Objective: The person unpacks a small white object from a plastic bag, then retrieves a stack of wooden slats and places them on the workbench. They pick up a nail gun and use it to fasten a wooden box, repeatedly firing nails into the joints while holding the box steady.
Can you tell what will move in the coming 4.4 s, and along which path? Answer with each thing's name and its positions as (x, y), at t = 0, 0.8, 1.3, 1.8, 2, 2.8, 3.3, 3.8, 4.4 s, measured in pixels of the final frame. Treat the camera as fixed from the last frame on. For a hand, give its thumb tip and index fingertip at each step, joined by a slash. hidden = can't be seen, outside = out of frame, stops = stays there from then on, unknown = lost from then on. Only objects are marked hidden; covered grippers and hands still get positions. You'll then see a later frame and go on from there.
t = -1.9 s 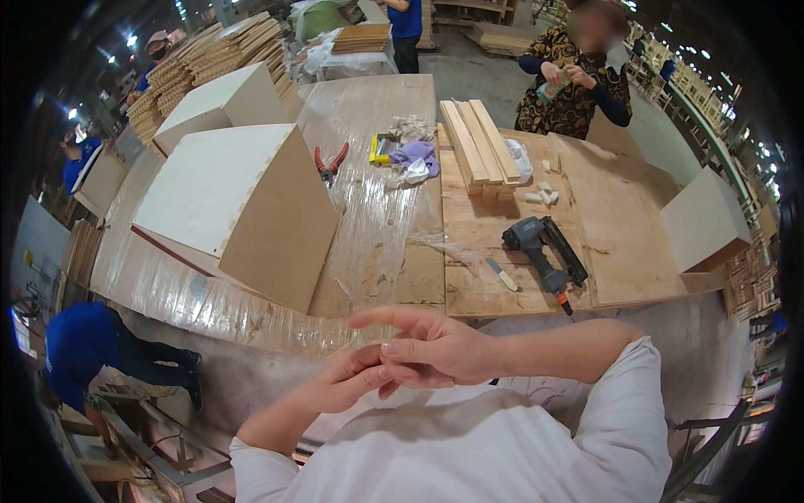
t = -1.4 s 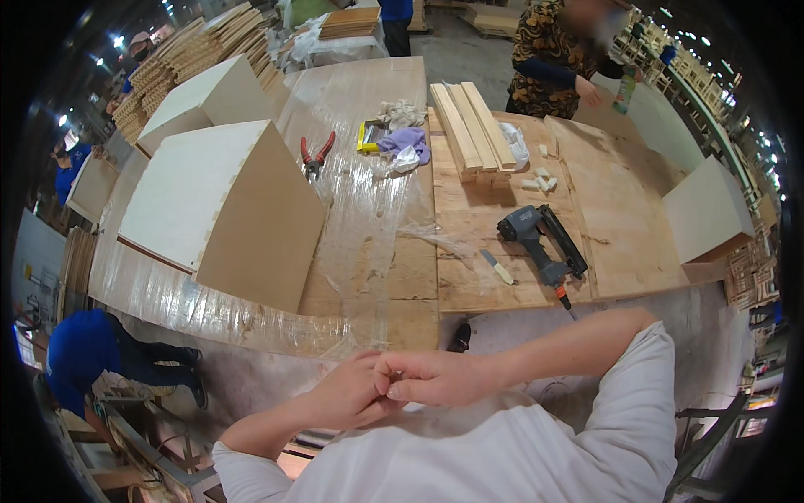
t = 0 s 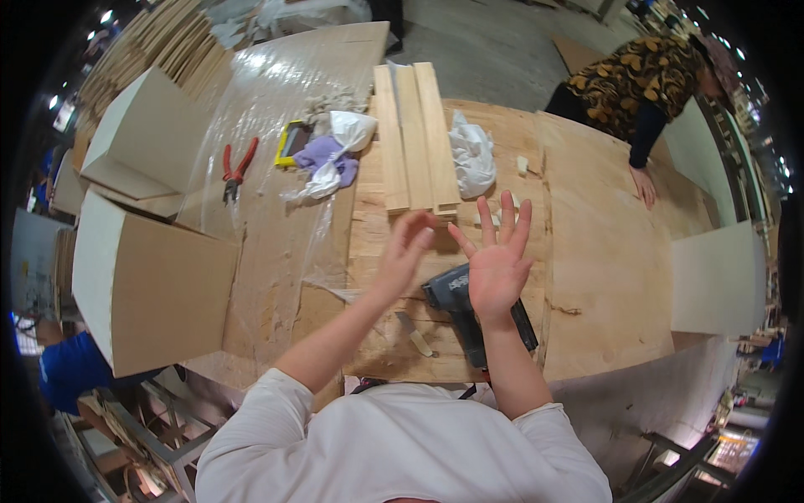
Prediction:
small knife with pale handle: (416, 336) (416, 336) (416, 336) (416, 336) (416, 336) (363, 247) (342, 203) hidden hidden
left hand: (427, 229)/(423, 208) (280, 283)/(298, 298) (311, 320)/(311, 285) (273, 344)/(254, 293) (242, 326)/(225, 294) (245, 388)/(248, 391) (240, 413)/(244, 413) (288, 428)/(292, 433) outside
right hand: (543, 261)/(525, 199) (310, 404)/(323, 306) (295, 367)/(312, 287) (298, 283)/(266, 258) (269, 341)/(247, 325) (374, 256)/(378, 240) (333, 247)/(336, 234) (296, 338)/(299, 333) (286, 483)/(276, 478)

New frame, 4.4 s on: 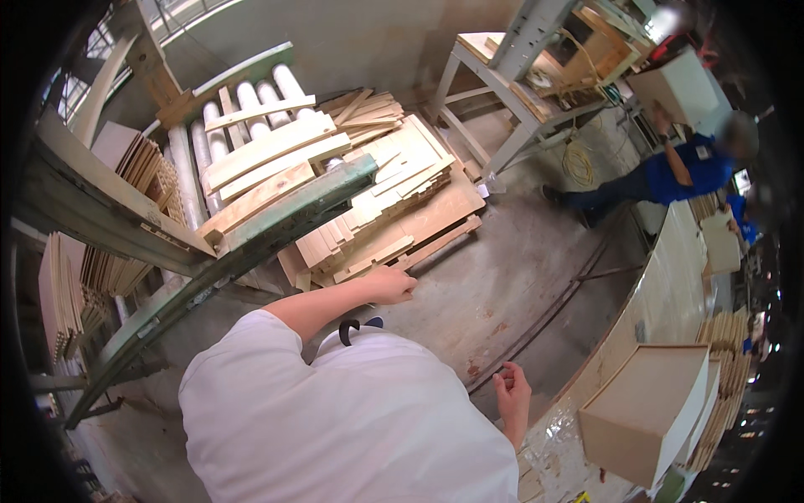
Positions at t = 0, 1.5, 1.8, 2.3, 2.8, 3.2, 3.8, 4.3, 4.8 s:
left hand: (413, 297)/(407, 292) (423, 217)/(421, 224) (469, 169)/(470, 174) (430, 124)/(433, 132) (384, 129)/(385, 141) (379, 132)/(379, 147) (369, 132)/(373, 148) (368, 136)/(373, 150) (360, 143)/(374, 145)
right hand: (497, 377)/(505, 365) (533, 184)/(528, 180) (522, 143)/(517, 140) (457, 114)/(455, 116) (376, 99)/(374, 95) (357, 103)/(357, 100) (363, 112)/(372, 113) (364, 110)/(373, 112) (368, 117)/(375, 117)

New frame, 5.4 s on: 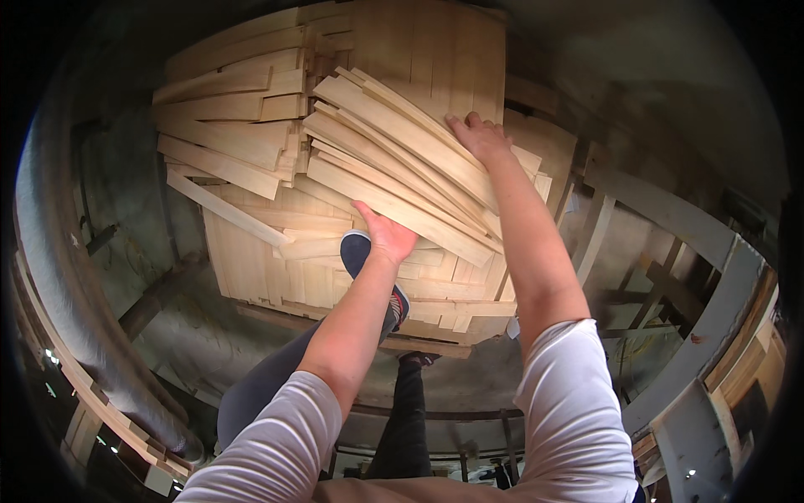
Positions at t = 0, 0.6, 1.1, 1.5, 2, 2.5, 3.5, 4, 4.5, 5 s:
bundle of wooden slats: (408, 163) (413, 160) (406, 184) (421, 181) (442, 199) (524, 349) outside outside outside outside
left hand: (353, 197)/(398, 182) (372, 189)/(404, 177) (357, 198)/(400, 192) (366, 191)/(406, 186) (395, 197)/(435, 194) (455, 360)/(486, 341) outside outside outside outside
right hand: (449, 117)/(473, 119) (459, 112)/(483, 125) (446, 142)/(447, 154) (457, 155)/(446, 166) (485, 194)/(466, 193) (545, 377)/(530, 355) outside outside outside outside

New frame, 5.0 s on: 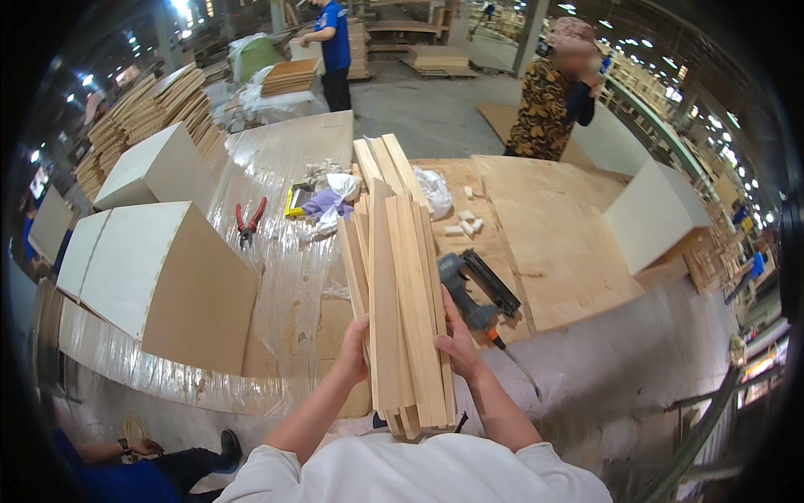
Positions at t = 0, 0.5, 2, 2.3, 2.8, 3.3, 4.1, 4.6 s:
white wooden drawer box: (173, 287) (173, 287) (173, 287) (173, 287) (173, 287) (173, 287) (183, 288) (248, 349)
bundle of wooden slats: (400, 308) (404, 181) (391, 187) (400, 184) (395, 180) (389, 187) stops
left hand: (369, 316)/(390, 316) (380, 168)/(389, 175) (378, 190)/(346, 182) (411, 180)/(376, 166) (395, 194)/(371, 182) (208, 350)/(200, 352) (222, 348)/(210, 341) (306, 446)/(298, 441)
right hand: (435, 337)/(442, 286) (433, 169)/(426, 156) (430, 180)/(430, 177) (427, 180)/(427, 177) (442, 175)/(440, 166) (440, 212)/(435, 232) (483, 297)/(487, 280) (458, 309)/(458, 270)

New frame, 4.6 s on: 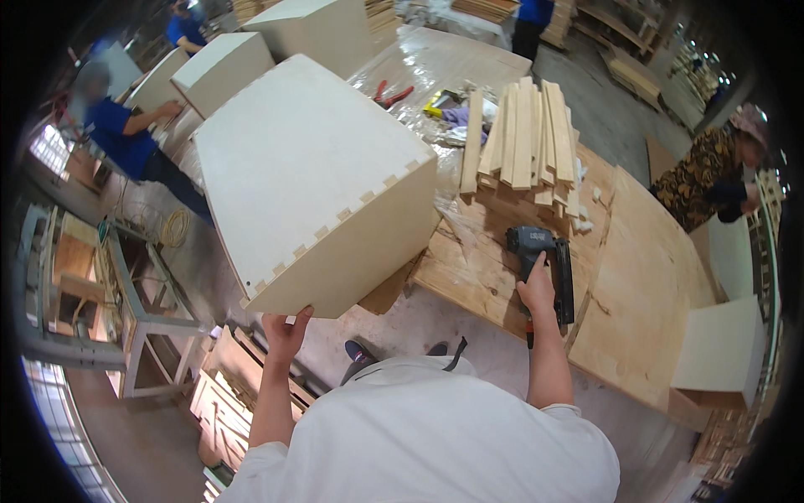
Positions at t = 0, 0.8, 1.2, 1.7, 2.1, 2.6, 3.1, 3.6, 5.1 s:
grey pneumatic nail gun: (541, 267) (461, 310) (489, 330) (540, 331) (544, 317) (526, 317) (538, 324) (517, 336) (431, 113)
white wooden drawer box: (317, 189) (309, 176) (309, 176) (309, 176) (309, 176) (309, 176) (309, 176) (309, 176) (304, 157)
left hand: (305, 302)/(302, 293) (390, 377)/(378, 355) (428, 371)/(413, 365) (465, 398)/(455, 377) (480, 398)/(477, 379) (484, 275)/(500, 284) (464, 416)/(468, 382) (447, 389)/(455, 356) (299, 263)/(281, 246)
right hand: (522, 283)/(545, 249) (511, 330)/(482, 328) (520, 347)/(492, 343) (569, 332)/(546, 335) (568, 309)/(548, 315) (559, 321)/(538, 324) (568, 290)/(547, 299) (554, 294)/(531, 304) (444, 52)/(454, 68)

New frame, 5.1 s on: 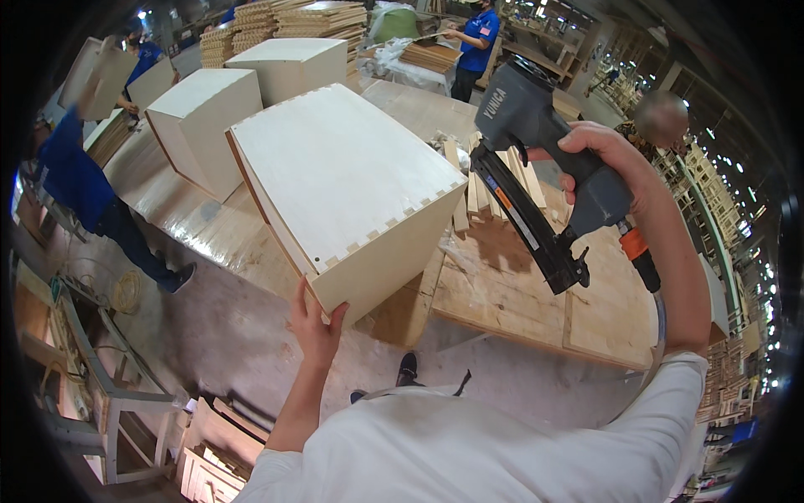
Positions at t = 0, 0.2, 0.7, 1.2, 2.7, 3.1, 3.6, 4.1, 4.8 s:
grey pneumatic nail gun: (546, 170) (539, 171) (533, 173) (532, 174) (467, 189) (436, 190) (385, 213) (483, 279) (425, 206)
white wooden drawer box: (345, 199) (346, 197) (347, 197) (346, 198) (325, 203) (313, 209) (298, 213) (309, 200) (248, 213)
left hand: (345, 305)/(326, 290) (344, 306)/(324, 290) (340, 308)/(323, 298) (339, 307)/(324, 303) (334, 307)/(318, 308) (338, 306)/(319, 310) (336, 306)/(324, 296) (231, 180)/(231, 182) (156, 284)/(159, 281)
right hand: (569, 139)/(553, 143) (558, 145)/(547, 146) (545, 145)/(532, 148) (544, 146)/(530, 150) (465, 135)/(470, 164) (435, 137)/(437, 168) (378, 177)/(404, 208) (506, 297)/(500, 279) (437, 212)/(430, 205)

